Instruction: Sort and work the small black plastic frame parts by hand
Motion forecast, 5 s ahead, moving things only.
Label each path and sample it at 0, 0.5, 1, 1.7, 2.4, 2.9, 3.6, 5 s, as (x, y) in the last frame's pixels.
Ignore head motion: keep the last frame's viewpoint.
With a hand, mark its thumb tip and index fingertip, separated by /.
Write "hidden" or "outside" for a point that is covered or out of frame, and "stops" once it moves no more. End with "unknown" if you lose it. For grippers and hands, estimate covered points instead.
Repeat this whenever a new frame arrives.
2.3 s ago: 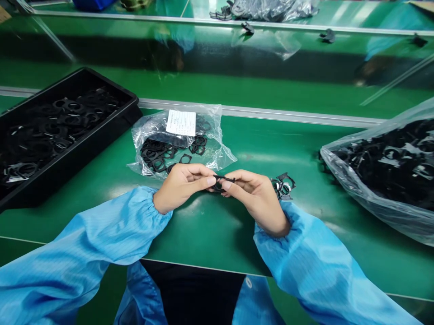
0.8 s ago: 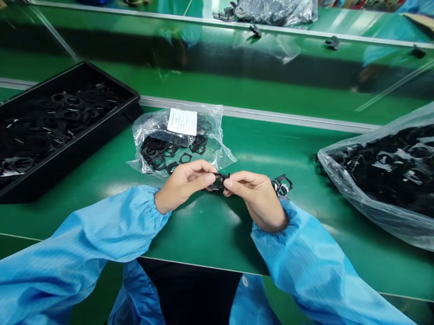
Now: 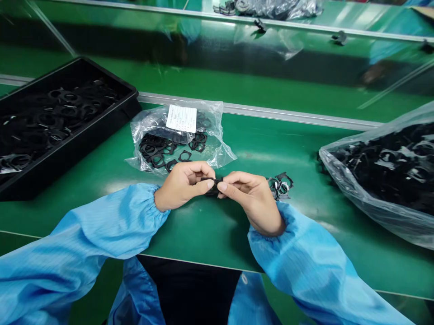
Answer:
left hand: (221, 181)/(211, 183) (224, 184)/(211, 184) (224, 184)/(212, 184) (221, 179)/(217, 174) (219, 186)/(214, 186) stops

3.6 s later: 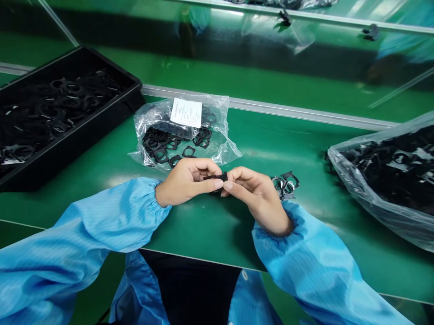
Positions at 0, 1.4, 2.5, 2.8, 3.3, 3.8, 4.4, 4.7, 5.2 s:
black plastic frame with round opening: (220, 181) (220, 178) (219, 180) (218, 181) (221, 176) (219, 178) (226, 179) (228, 183) (230, 185)
right hand: (220, 181)/(227, 186) (223, 177)/(229, 182) (219, 177)/(228, 187) (219, 179)/(227, 187) (226, 174)/(231, 182) (224, 175)/(230, 183) (235, 167)/(227, 179) (237, 164)/(228, 184) (241, 167)/(233, 190)

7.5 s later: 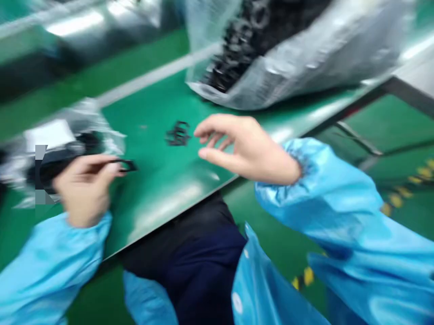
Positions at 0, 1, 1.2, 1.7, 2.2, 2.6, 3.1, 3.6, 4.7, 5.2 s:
black plastic frame with round opening: (124, 166) (117, 159) (120, 162) (124, 162) (114, 153) (117, 156) (109, 156) (114, 152) stops
left hand: (113, 154)/(107, 151) (111, 160)/(115, 157) (113, 161)/(118, 159) (116, 163)/(123, 158) (103, 153)/(112, 149) (114, 155)/(120, 154) (113, 159)/(112, 155) (111, 153)/(120, 148) (113, 152)/(122, 153) unknown
right hand: (193, 146)/(193, 134) (114, 158)/(117, 164) (124, 162)/(120, 168) (130, 161)/(121, 164) (121, 153)/(116, 157) (115, 150)/(115, 156) (105, 154)/(110, 158) (115, 146)/(116, 154) (114, 150)/(113, 150) unknown

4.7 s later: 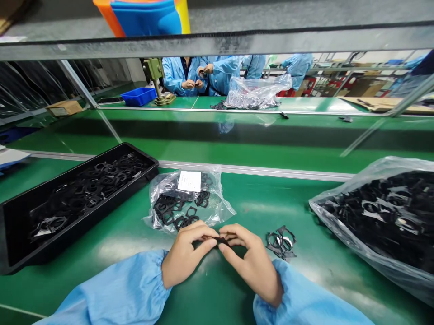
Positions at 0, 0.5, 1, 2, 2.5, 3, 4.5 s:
black plastic frame with round opening: (219, 241) (213, 238) (208, 236) (203, 248) (203, 247) (203, 246) (218, 245)

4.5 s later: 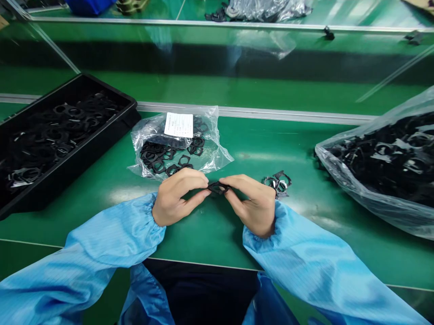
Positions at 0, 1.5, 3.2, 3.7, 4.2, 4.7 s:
black plastic frame with round opening: (216, 188) hidden (37, 140) stops
thin black plastic ring: hidden (175, 166) (212, 156) (205, 155) (209, 153) (210, 162)
black plastic frame with round opening: (270, 183) (270, 183) hidden hidden hidden (219, 175)
left hand: (209, 187)/(207, 187) (162, 159)/(164, 165) (208, 153)/(209, 147) (204, 154)/(207, 145) (206, 151)/(209, 143) (211, 169)/(213, 166)
right hand: (225, 184)/(214, 182) (206, 195)/(208, 202) unknown

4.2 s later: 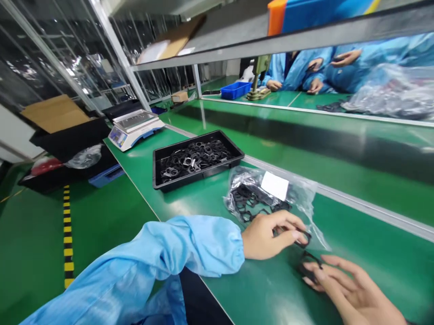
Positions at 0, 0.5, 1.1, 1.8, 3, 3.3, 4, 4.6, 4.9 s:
thin black plastic ring: (302, 237) (303, 247) (301, 258) (301, 275) (304, 281) (302, 276) (303, 276) (305, 275) (303, 267)
black plastic frame with round opening: hidden (306, 265) (320, 278) (314, 284) (319, 288) (318, 284) (317, 282) (317, 280) (314, 274)
left hand: (300, 234)/(303, 227) (305, 257)/(304, 254) (299, 259)/(293, 245) (294, 270)/(298, 268) (297, 271)/(295, 271) (300, 273)/(295, 266) (301, 273)/(298, 272) (307, 278)/(299, 268) (307, 272)/(292, 256)

